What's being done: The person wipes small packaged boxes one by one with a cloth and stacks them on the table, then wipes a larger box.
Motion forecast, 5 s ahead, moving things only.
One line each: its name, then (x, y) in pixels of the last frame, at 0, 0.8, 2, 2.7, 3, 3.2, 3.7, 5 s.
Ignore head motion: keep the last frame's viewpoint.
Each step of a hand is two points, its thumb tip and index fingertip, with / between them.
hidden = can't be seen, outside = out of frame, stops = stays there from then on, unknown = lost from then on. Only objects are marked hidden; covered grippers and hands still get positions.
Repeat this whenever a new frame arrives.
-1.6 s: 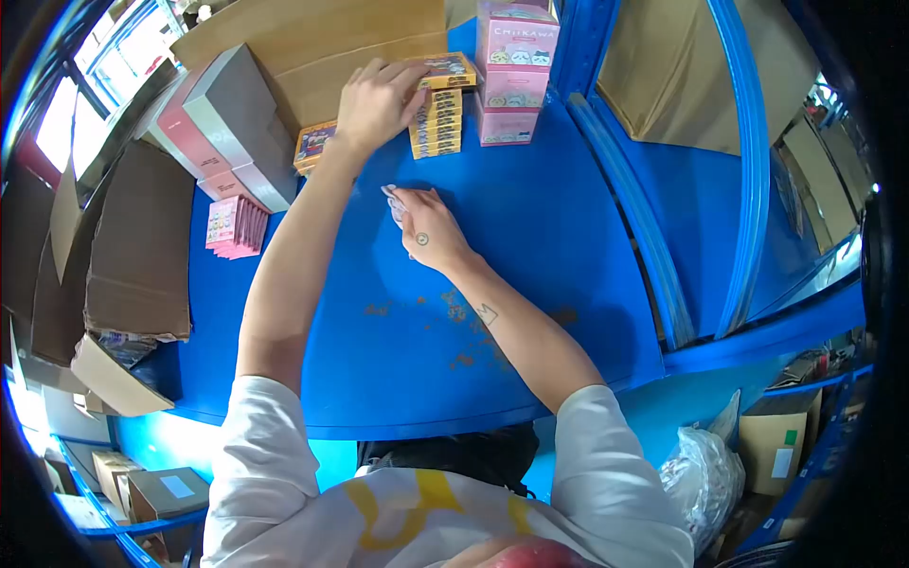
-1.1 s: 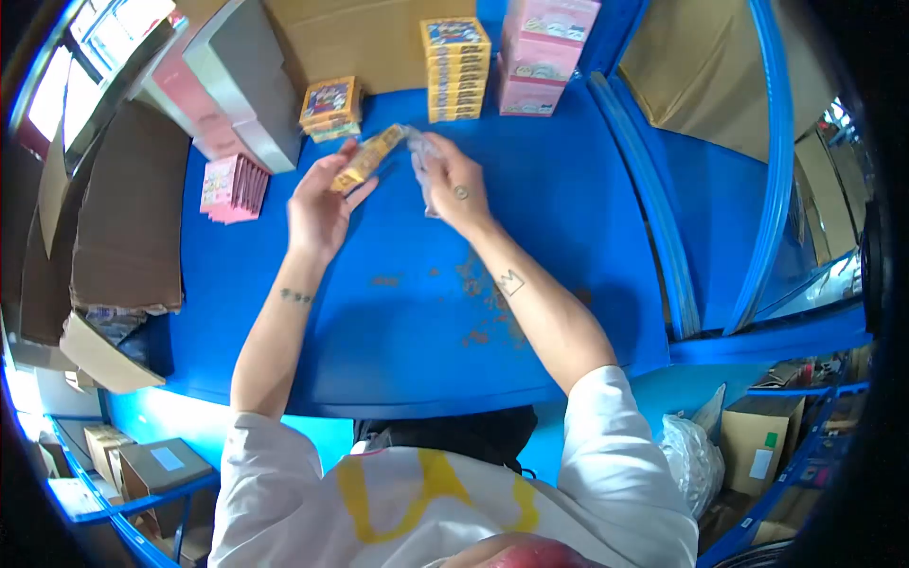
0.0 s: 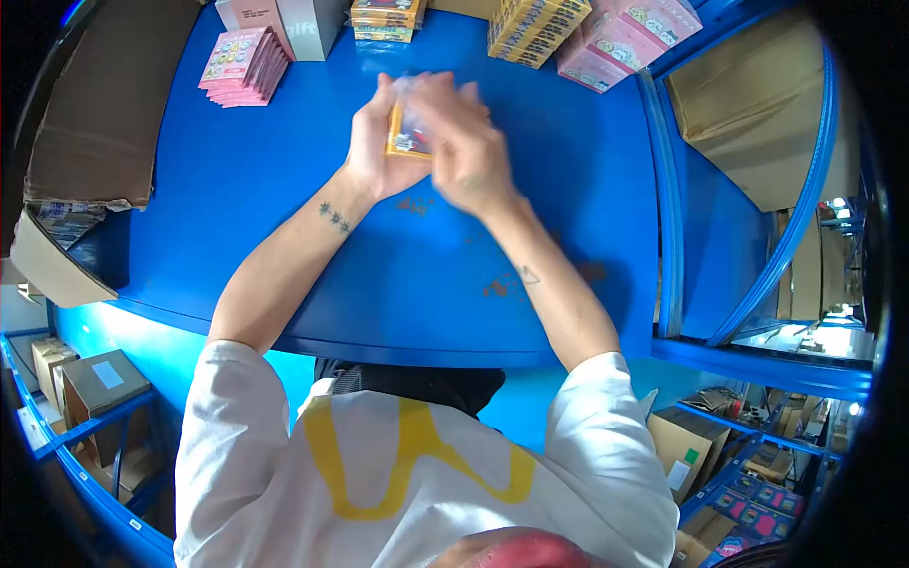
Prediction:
pale lilac cloth: (411, 102) (494, 104) (538, 100) (425, 114) (482, 99) (485, 95) (482, 113) (478, 115)
small yellow cartoon box: (409, 125) (407, 107) (468, 136) (435, 133) (457, 145) (468, 149) outside outside
left hand: (382, 72)/(454, 81) (347, 60)/(425, 69) (399, 78)/(465, 113) (393, 81)/(461, 93) (480, 168)/(485, 137) (479, 216)/(486, 147) (426, 2)/outside outside
right hand: (414, 148)/(384, 120) (503, 96)/(495, 68) (546, 105)/(551, 81) (458, 144)/(434, 107) (487, 133)/(489, 93) (485, 133)/(491, 92) (487, 124)/(492, 96) (481, 125)/(485, 97)

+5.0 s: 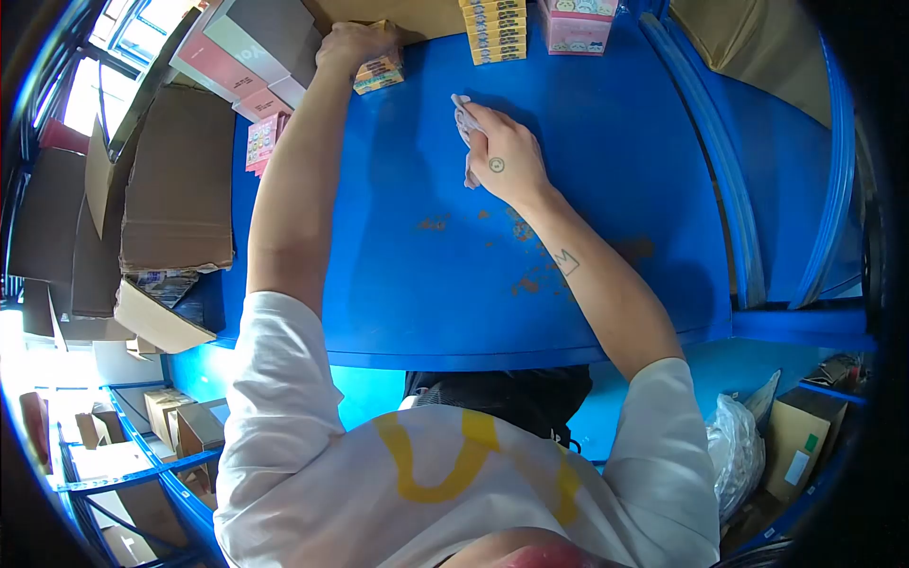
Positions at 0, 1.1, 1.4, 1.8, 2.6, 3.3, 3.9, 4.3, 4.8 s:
pale lilac cloth: (464, 125) (466, 132) (465, 131) (464, 132) (464, 99) (389, 165) (486, 103) (410, 144) (482, 119)
small yellow cartoon box: outside outside outside outside (431, 135) (437, 138) (433, 127) (437, 127) (387, 78)
left hand: (392, 31)/(354, 41) (398, 45)/(346, 32) (393, 22)/(335, 14) outside/(469, 7) (383, 125)/(431, 113) (390, 119)/(453, 106) (391, 118)/(439, 114) (408, 131)/(450, 115) (402, 92)/(381, 72)
right hand: (470, 133)/(465, 107) (471, 135)/(464, 107) (471, 135)/(464, 108) (473, 137)/(462, 109) (480, 116)/(464, 76) (436, 162)/(403, 138) (496, 104)/(486, 68) (446, 163)/(413, 129) (491, 130)/(476, 99)

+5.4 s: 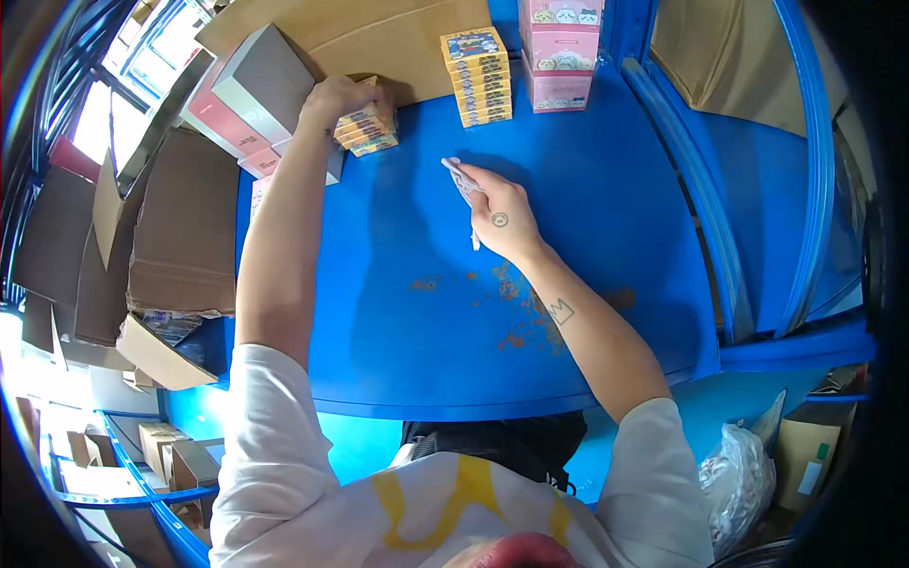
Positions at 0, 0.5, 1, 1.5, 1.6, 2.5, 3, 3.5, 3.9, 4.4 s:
pale lilac cloth: (464, 186) (462, 186) (463, 187) (463, 187) (463, 187) (462, 188) (462, 188) (463, 188) (489, 161) (418, 201)
small yellow cartoon box: (472, 45) (472, 45) (472, 45) (472, 45) (472, 45) (472, 45) (472, 45) (470, 47) (417, 149) (428, 227)
left hand: (380, 93)/(351, 107) (380, 95)/(355, 104) (378, 98)/(352, 106) (379, 100)/(350, 102) (378, 101)/(347, 102) (381, 98)/(344, 99) (392, 75)/(352, 79) (456, 50)/(450, 79) (379, 149)/(416, 143) (389, 200)/(439, 186)

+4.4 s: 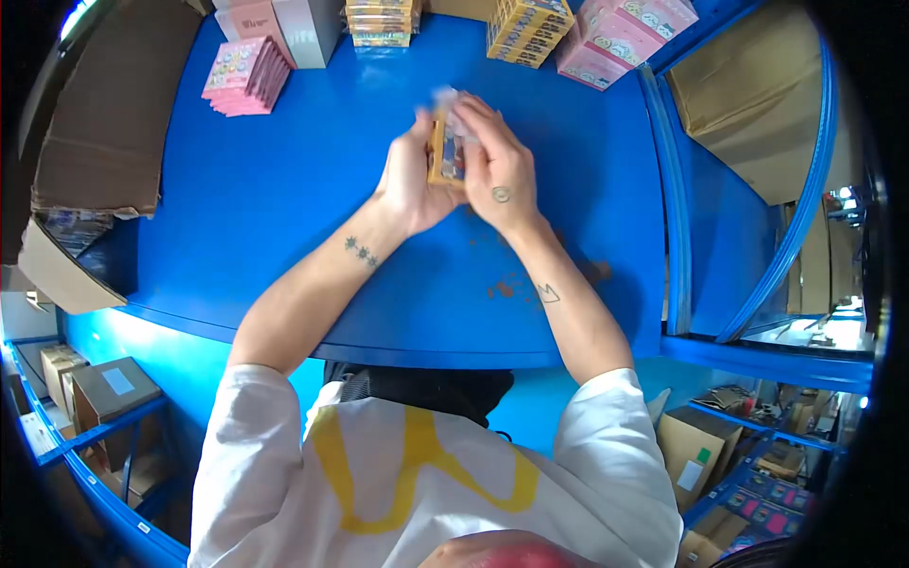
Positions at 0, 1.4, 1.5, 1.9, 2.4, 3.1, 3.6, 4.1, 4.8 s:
pale lilac cloth: (453, 116) (445, 115) (425, 128) (499, 120) (489, 122) hidden hidden (485, 123) (456, 108)
small yellow cartoon box: (447, 148) (439, 141) (452, 132) (434, 101) outside outside outside stops
small yellow cartoon box: (547, 2) (547, 2) (547, 2) (547, 2) (547, 2) (547, 2) (547, 2) outside (446, 147)
left hand: (412, 103)/(471, 108) (400, 101)/(463, 99) (399, 98)/(463, 97) (439, 74)/(446, 73) outside outside outside outside/(507, 6) (435, 114)/(480, 107)
right hand: (463, 146)/(447, 108) (461, 150)/(445, 114) (444, 163)/(420, 129) (502, 136)/(495, 100) (494, 133)/(485, 104) unknown

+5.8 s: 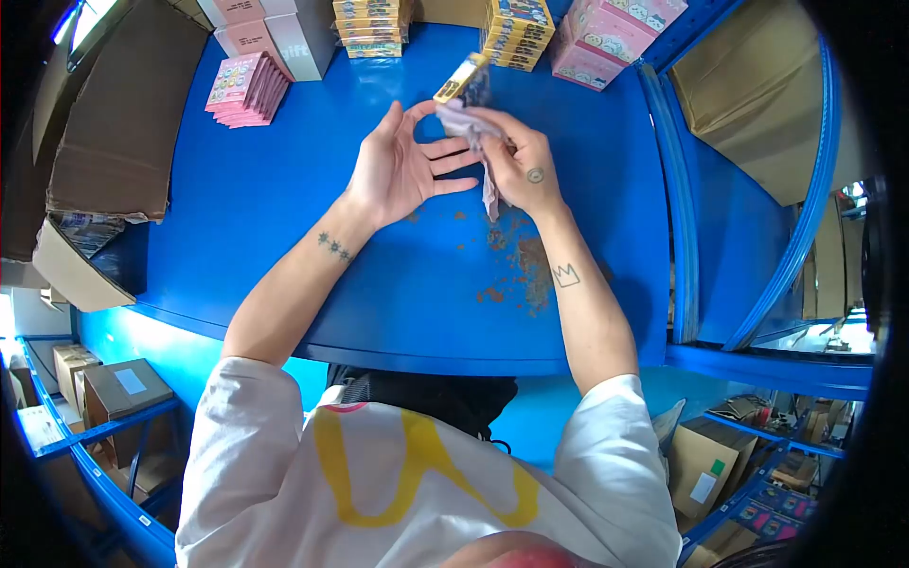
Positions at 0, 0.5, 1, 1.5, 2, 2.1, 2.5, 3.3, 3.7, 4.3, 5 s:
pale lilac cloth: (476, 139) (435, 180) (464, 102) (455, 163) (480, 178) (479, 177) (476, 160) (459, 161) stops
small yellow cartoon box: (463, 82) (395, 97) (426, 113) (416, 103) (448, 130) (446, 130) (410, 106) outside outside outside outside
left hand: (411, 106)/(450, 107) (388, 105)/(390, 94) (411, 103)/(457, 97) (432, 124)/(415, 79) (452, 161)/(424, 87) (459, 165)/(423, 87) (436, 137)/(390, 78) outside outside outside outside/(490, 21)
right hand: (476, 145)/(460, 120) (450, 174)/(432, 151) (443, 125)/(455, 92) (460, 101)/(458, 94) (486, 104)/(478, 105) (488, 103)/(477, 105) (479, 106)/(462, 113) (448, 127)/(438, 137) stops

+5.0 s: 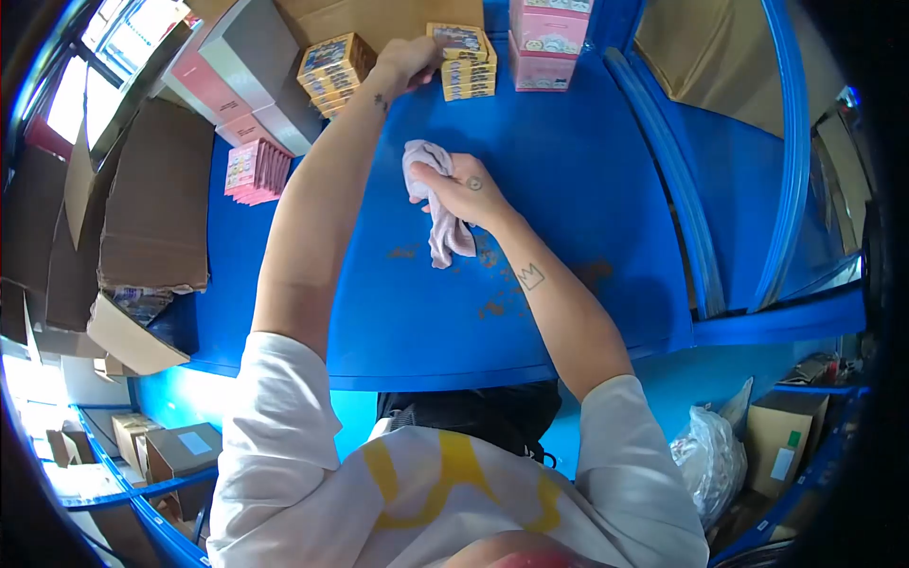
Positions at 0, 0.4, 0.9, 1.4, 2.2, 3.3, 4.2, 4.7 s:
pale lilac cloth: (436, 196) (478, 148) (397, 141) (392, 186) (400, 149) (419, 140) (406, 161) (405, 162)
small yellow cartoon box: (457, 41) (394, 129) (399, 174) (401, 152) (407, 178) (375, 148) (327, 40) (330, 41)
left hand: (435, 34)/(437, 61) (363, 134)/(396, 124) (384, 154)/(419, 144) (367, 154)/(401, 145) (377, 160)/(413, 149) (371, 156)/(376, 121) (355, 32)/(309, 35) (355, 38)/(305, 32)
right hand: (419, 168)/(419, 177) (493, 121)/(482, 114) (400, 177)/(394, 143) (392, 199)/(373, 188) (426, 167)/(415, 138) (429, 160)/(419, 141) (423, 172)/(414, 156) (423, 173)/(412, 157)

